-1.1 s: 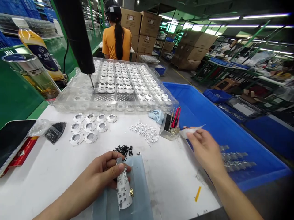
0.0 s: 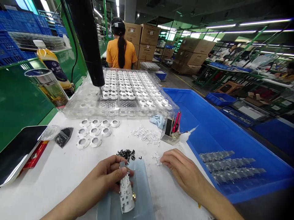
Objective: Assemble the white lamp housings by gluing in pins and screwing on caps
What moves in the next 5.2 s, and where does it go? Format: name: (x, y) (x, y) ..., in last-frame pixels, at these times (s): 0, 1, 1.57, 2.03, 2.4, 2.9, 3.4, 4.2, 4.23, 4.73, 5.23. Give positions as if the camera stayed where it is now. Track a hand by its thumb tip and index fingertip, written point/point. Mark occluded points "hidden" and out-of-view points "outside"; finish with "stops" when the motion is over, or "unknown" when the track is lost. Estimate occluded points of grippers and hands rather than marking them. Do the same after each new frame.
thin metal tweezers: hidden (182, 133) (182, 133) (182, 130) (180, 152) (160, 161) (166, 160) (177, 159) (178, 159) (166, 167) (205, 136)
white plastic pin piece: (157, 161) (151, 170) stops
right hand: (168, 163)/(161, 163) (153, 172)/(149, 160) (171, 155)/(172, 147) (179, 129)/(180, 133) (185, 148)/(183, 148) (162, 158)/(161, 159) unknown

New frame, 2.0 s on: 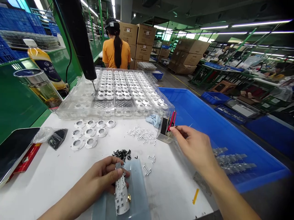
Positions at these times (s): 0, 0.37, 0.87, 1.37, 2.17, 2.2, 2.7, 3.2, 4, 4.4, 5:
white lamp housing: (121, 193) (121, 192) (121, 192) (122, 192) (122, 192) (122, 192) (122, 192) (121, 192) (120, 193) (117, 192) (115, 188)
thin metal tweezers: (177, 129) (174, 150) (155, 160) (161, 159) (172, 157) (172, 157) (161, 166) (198, 134) hidden hidden hidden
white plastic pin piece: (147, 170) (147, 170) (147, 170) (147, 170) (147, 170) (147, 170) (147, 170) (147, 170) (146, 172) (134, 182) (121, 208)
right hand: (174, 128)/(175, 131) (179, 146)/(177, 146) (158, 157)/(156, 158) unknown

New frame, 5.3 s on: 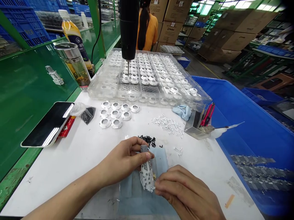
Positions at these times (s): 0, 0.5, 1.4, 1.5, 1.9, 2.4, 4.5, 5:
white lamp housing: (147, 171) (146, 172) (142, 141) (141, 141) (138, 138) (144, 150) (147, 204) (149, 206)
white ring cap: (135, 108) (135, 108) (135, 108) (135, 108) (147, 114) (172, 177) (166, 205) (168, 208)
left hand: (154, 152)/(150, 148) (154, 154)/(151, 148) (154, 153)/(151, 142) (153, 152)/(149, 142) (150, 148)/(144, 138) (155, 162)/(153, 144) outside/(168, 193) outside/(169, 197)
right hand: (163, 189)/(157, 188) (156, 180)/(157, 179) (149, 124)/(147, 120) (145, 114)/(143, 112) (144, 116)/(145, 117) (177, 170)/(176, 181) unknown

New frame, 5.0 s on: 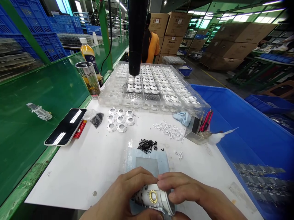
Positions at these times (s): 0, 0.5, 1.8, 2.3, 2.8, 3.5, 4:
white lamp housing: (150, 196) (146, 182) (143, 176) (144, 176) (142, 176) (143, 176) (141, 174)
white ring cap: (166, 200) (157, 183) (141, 174) (141, 174) (140, 173) (141, 173) (140, 168)
black electric screwdriver: (137, 35) (137, 35) hidden (196, 133) (192, 134) (186, 135) (214, 100)
left hand: outside/(167, 188) (153, 198)/(150, 170) (154, 183)/(149, 161) (154, 184)/(150, 162) (154, 182)/(149, 162) (153, 183)/(151, 161) (149, 180)/(145, 155)

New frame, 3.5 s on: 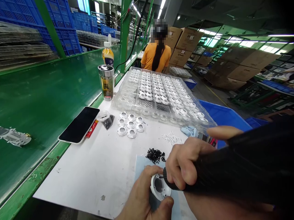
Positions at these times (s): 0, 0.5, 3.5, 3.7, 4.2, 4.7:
white lamp housing: (158, 189) (155, 186) (157, 190) (158, 190) (157, 190) (137, 170)
white ring cap: (161, 186) (157, 180) (159, 188) (160, 188) (160, 188) (136, 163)
black electric screwdriver: (237, 166) (265, 140) hidden hidden hidden (252, 154)
left hand: (170, 198)/(167, 175) (163, 193)/(159, 166) (169, 192)/(163, 177) (169, 193)/(165, 173) (169, 194)/(166, 177) (146, 171)/(134, 149)
right hand: (259, 152)/(207, 131) (263, 154)/(226, 121) unknown

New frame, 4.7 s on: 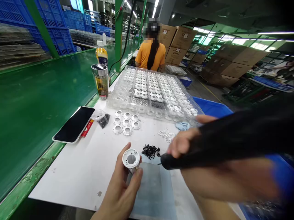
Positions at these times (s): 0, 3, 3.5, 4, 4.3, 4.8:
white lamp housing: (131, 165) (148, 178) (148, 178) (124, 165) (121, 166) (136, 160)
white ring cap: (131, 158) (153, 178) (153, 179) (124, 157) (120, 155) (138, 151)
black electric screwdriver: (227, 139) hidden (236, 159) (247, 147) (190, 131) (203, 130)
left hand: (140, 165)/(129, 145) (161, 192)/(149, 168) (162, 193)/(150, 169) (131, 158)/(131, 155) (137, 162)/(131, 163) (148, 163)/(142, 159)

